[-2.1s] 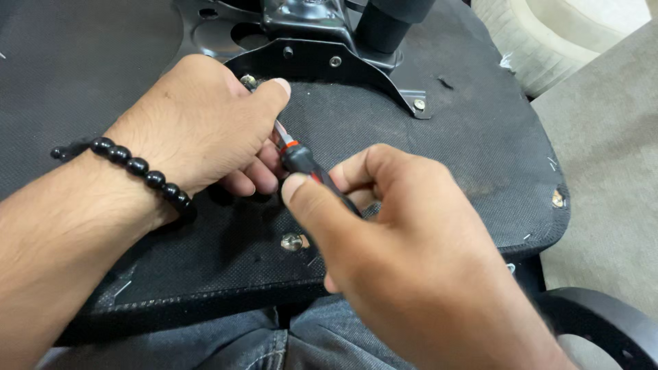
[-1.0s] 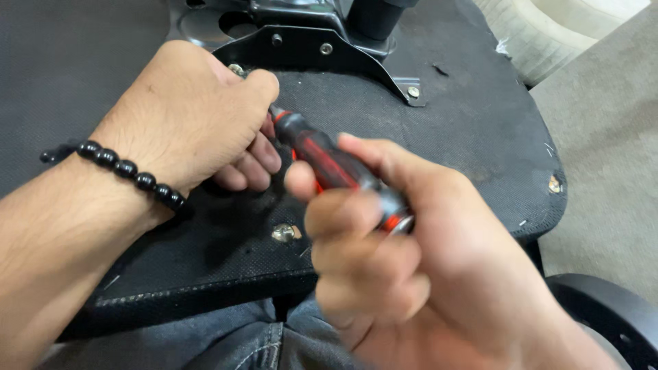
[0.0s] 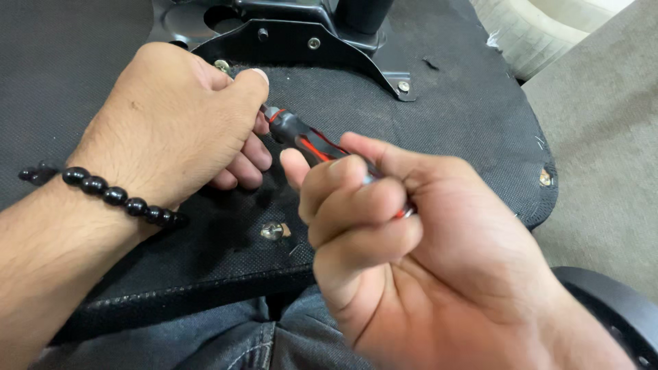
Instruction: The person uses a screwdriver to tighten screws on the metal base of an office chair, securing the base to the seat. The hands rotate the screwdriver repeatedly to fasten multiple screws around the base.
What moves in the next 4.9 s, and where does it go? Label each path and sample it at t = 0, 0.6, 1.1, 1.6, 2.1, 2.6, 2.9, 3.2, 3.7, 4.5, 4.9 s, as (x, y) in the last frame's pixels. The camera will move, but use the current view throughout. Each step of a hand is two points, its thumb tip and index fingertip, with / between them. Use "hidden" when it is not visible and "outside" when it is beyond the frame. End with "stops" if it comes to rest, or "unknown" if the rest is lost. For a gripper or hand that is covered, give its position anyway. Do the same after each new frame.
black and red screwdriver: (306, 141) (304, 160) (298, 166) (303, 165) (285, 174) (284, 171) (293, 146) (296, 163) (292, 178) (299, 167) (291, 153)
small silver screw: (221, 67) (229, 68) (228, 73) (243, 71) (241, 73) (235, 74) (232, 72) (238, 71) stops
left hand: (252, 81)/(262, 132) (263, 80)/(264, 130) (256, 105)/(257, 154) (274, 71)/(266, 149) (271, 84)/(259, 148) (271, 82)/(254, 150) (273, 73)/(266, 144) (271, 79)/(266, 146) (270, 76)/(263, 142) (278, 88)/(263, 151) (271, 75)/(261, 146)
right hand: (315, 105)/(260, 151) (310, 196)/(329, 215) (312, 196)/(336, 243) (318, 149)/(283, 194) (250, 181)/(266, 195) (240, 191)/(279, 191) (310, 148)/(287, 200) (277, 159)/(274, 203) (297, 153)/(278, 189) (257, 177)/(313, 185) (297, 135)/(282, 205)

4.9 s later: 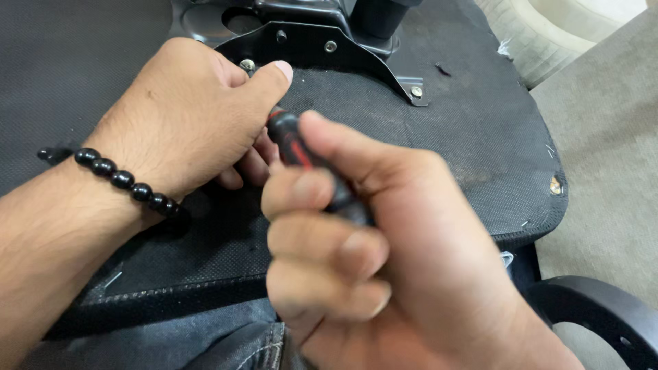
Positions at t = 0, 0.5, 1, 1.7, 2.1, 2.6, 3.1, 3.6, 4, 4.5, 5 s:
black and red screwdriver: (299, 151) (290, 165) (288, 203) (279, 164) (272, 155) (298, 174) (289, 170) (294, 171) (298, 166) (298, 169) (293, 166)
left hand: (280, 74)/(267, 144) (281, 85)/(265, 140) (276, 78)/(269, 137) (276, 84)/(263, 137) (273, 82)/(260, 140) (276, 77)/(269, 135) (266, 75)/(263, 135) (276, 85)/(262, 144) (267, 62)/(267, 119) (265, 78)/(257, 111) (264, 84)/(257, 100)
right hand: (306, 133)/(288, 203) (259, 190)/(280, 250) (278, 164)/(288, 224) (246, 186)/(280, 280) (248, 180)/(239, 240) (305, 125)/(229, 178) (286, 112)/(238, 179) (260, 191)/(315, 224) (276, 190)/(307, 208) (277, 190)/(312, 169) (274, 193)/(313, 173)

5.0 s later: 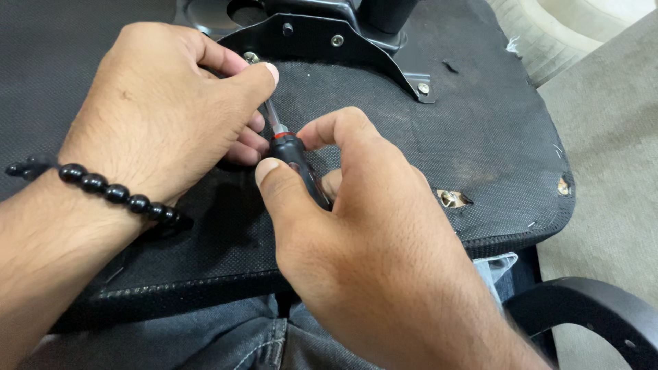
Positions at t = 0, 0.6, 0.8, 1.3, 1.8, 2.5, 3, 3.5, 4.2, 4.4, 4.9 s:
black and red screwdriver: (294, 159) (296, 155) (297, 151) (302, 155) (295, 153) (266, 185) (283, 162) (298, 123) (301, 113) (313, 148) (312, 128)
left hand: (264, 72)/(257, 89) (271, 79)/(266, 89) (283, 86)/(284, 109) (289, 91)/(287, 129) (258, 81)/(264, 75) (260, 75)/(269, 90) (255, 43)/(260, 95) (277, 61)/(280, 98) (258, 52)/(273, 100) (253, 60)/(269, 97) (246, 54)/(263, 90)
right hand: (274, 187)/(315, 167) (279, 182)/(309, 161) (270, 166)/(301, 150) (281, 179)/(308, 161) (275, 175)/(306, 161) (261, 120)/(219, 163) (291, 127)/(248, 140) (307, 139)/(330, 209) (315, 102)/(275, 96) (310, 120)/(286, 147) (300, 132)/(305, 178)

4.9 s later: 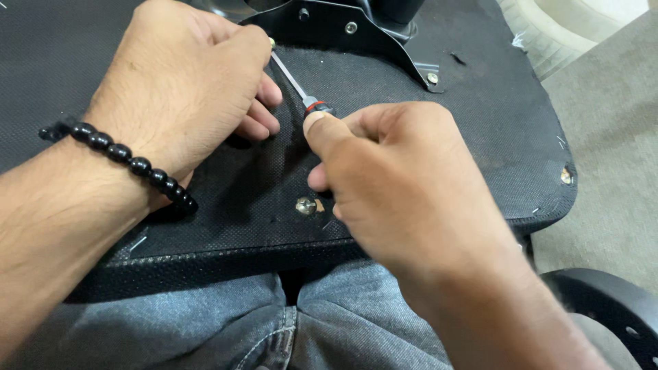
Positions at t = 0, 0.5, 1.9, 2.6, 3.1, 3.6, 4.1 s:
black and red screwdriver: (324, 115) (327, 124) (331, 140) (332, 106) (365, 107) (345, 111) (347, 126)
left hand: (260, 43)/(275, 79) (262, 41)/(279, 74) (261, 41)/(277, 67) (261, 41)/(275, 57) (263, 39)/(275, 55) (266, 44)/(279, 71) (264, 45)/(281, 65)
right hand: (312, 118)/(316, 165) (334, 84)/(302, 124) (349, 83)/(320, 147) (347, 129)/(387, 184) (406, 79)/(359, 109) (361, 91)/(318, 114) (395, 100)/(364, 138)

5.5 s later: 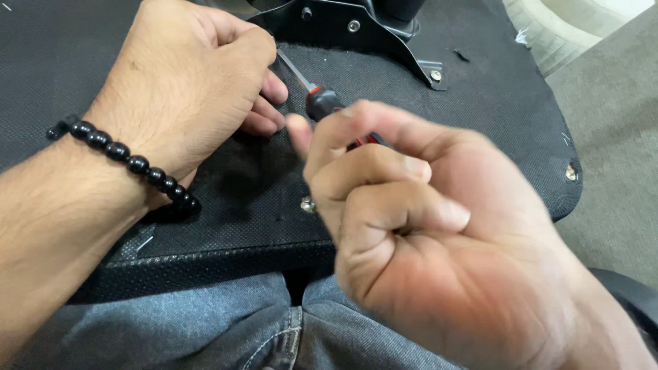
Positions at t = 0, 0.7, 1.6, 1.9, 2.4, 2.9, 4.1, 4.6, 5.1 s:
black and red screwdriver: (334, 111) (339, 115) (350, 114) (332, 111) (377, 99) (381, 100) (346, 128) (353, 127) (344, 117)
left hand: (267, 41)/(285, 66) (263, 45)/(282, 62) (266, 37)/(289, 58) (260, 39)/(275, 58) (257, 43)/(274, 69) (261, 50)/(277, 78) (253, 37)/(273, 58) (262, 48)/(276, 72) (260, 36)/(269, 60)
right hand: (371, 120)/(350, 125) (330, 112)/(344, 178) (369, 88)/(275, 107) (341, 111)/(350, 185) (376, 121)/(376, 113) (382, 127)/(381, 98) (341, 109)/(345, 159) (352, 109)/(344, 148) (337, 125)/(353, 163)

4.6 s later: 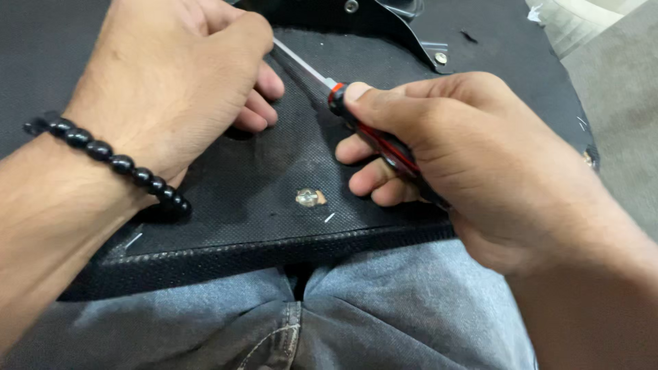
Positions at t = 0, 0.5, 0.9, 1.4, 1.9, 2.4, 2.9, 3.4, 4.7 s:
black and red screwdriver: (358, 113) (347, 103) (345, 107) (347, 107) (348, 109) (358, 104) (358, 110) (350, 108) (352, 115)
left hand: (258, 29)/(274, 56) (255, 16)/(266, 43) (254, 20)/(267, 51) (253, 20)/(263, 42) (253, 20)/(263, 55) (256, 19)/(266, 50) (254, 9)/(262, 44) (254, 15)/(262, 44) (253, 5)/(257, 35)
right hand: (357, 93)/(348, 136) (340, 112)/(358, 152) (330, 135)/(367, 158) (358, 88)/(363, 150) (359, 100)/(370, 153) (349, 128)/(371, 134) (367, 83)/(365, 138) (361, 106)/(366, 150) (364, 97)/(364, 158)

